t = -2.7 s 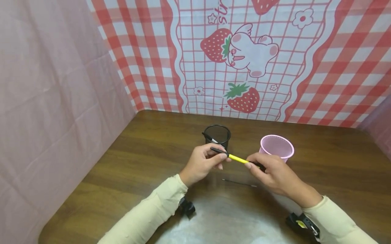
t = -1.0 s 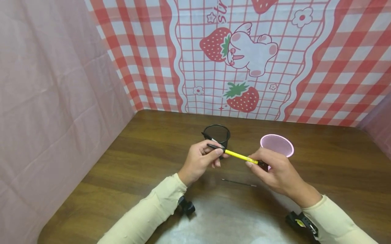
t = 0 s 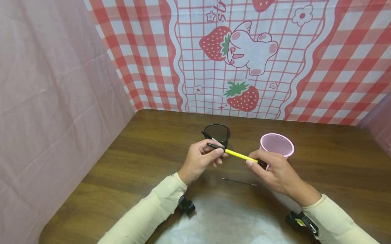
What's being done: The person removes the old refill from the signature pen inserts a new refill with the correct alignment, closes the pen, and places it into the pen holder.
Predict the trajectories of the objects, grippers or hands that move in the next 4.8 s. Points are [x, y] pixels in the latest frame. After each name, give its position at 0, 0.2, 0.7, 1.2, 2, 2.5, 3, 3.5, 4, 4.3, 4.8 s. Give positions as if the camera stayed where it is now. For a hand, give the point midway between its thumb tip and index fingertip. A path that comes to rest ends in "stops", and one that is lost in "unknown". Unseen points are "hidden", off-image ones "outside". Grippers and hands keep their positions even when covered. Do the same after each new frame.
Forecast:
yellow and black pen: [233, 154] [234, 153] [233, 154] [232, 155] [230, 156] [230, 156] [230, 156] [229, 153] [219, 143] [217, 141] [209, 134]
left hand: [226, 149] [226, 149] [230, 151] [233, 154] [235, 156] [236, 156] [235, 155] [232, 150] [223, 141] [220, 139] [212, 133]
right hand: [250, 162] [251, 161] [250, 162] [249, 163] [246, 165] [245, 166] [246, 166] [245, 166] stops

